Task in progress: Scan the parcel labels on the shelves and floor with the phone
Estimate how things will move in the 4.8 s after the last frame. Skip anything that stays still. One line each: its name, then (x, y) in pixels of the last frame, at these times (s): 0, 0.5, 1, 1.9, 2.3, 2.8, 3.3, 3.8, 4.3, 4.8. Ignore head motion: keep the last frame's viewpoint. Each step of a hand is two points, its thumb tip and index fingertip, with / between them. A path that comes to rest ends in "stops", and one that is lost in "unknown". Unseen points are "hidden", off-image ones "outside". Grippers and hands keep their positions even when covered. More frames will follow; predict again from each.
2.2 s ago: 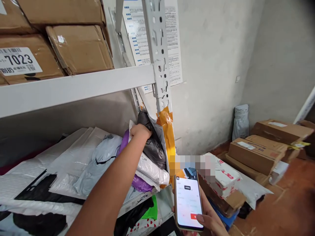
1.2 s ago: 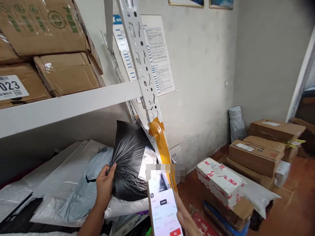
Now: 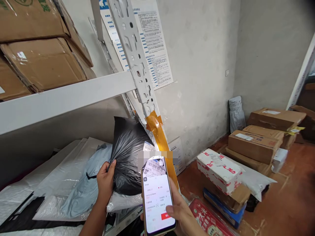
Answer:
smartphone: (158, 195) (159, 200) (177, 188) (193, 179) (196, 194) outside hidden hidden hidden hidden
dark gray plastic parcel: (130, 157) (131, 155) (133, 157) (139, 150) stops
left hand: (115, 160)/(109, 173) (116, 161)/(110, 173) (116, 161)/(110, 173) (140, 182)/(120, 172) (147, 180)/(139, 169) unknown
right hand: (165, 206)/(158, 171) (165, 224)/(162, 176) (183, 210)/(179, 170) (205, 184)/(188, 164) (203, 207)/(194, 182) outside unknown

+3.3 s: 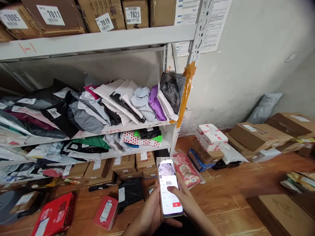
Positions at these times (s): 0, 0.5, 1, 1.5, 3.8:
smartphone: (169, 187) (163, 195) (159, 198) (157, 195) (176, 151)
bright green parcel: (157, 138) (157, 138) (157, 138) (157, 138) (147, 135)
left hand: (160, 182)/(175, 182) (152, 192)/(157, 180) (148, 197)/(149, 182) (146, 199)/(148, 180) (159, 139)/(158, 135)
right hand: (168, 185)/(169, 171) (161, 199)/(161, 178) (154, 193)/(157, 181) (161, 198)/(155, 184) (180, 146)/(175, 147)

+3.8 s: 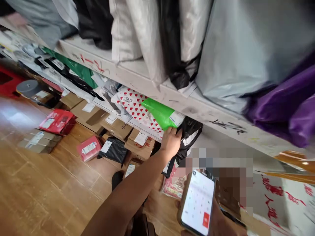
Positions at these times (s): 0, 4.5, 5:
smartphone: (198, 202) (176, 136) (175, 140)
right hand: (227, 224)/(200, 184) (167, 148)/(181, 130) (171, 152)/(183, 132)

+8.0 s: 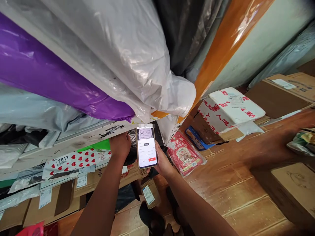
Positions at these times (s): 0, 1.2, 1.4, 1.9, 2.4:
smartphone: (146, 146) (147, 146) (148, 147) (149, 149) (158, 160)
right hand: (153, 143)/(146, 139) (155, 143)/(147, 139) (155, 144)/(147, 139) (155, 153)/(150, 142) (161, 178)/(159, 153)

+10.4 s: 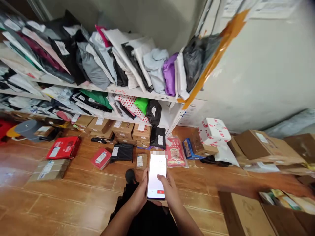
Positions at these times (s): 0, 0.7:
smartphone: (157, 175) outside
left hand: (147, 175)/(147, 164) outside/(78, 207)
right hand: (157, 174)/(156, 168) outside/(71, 229)

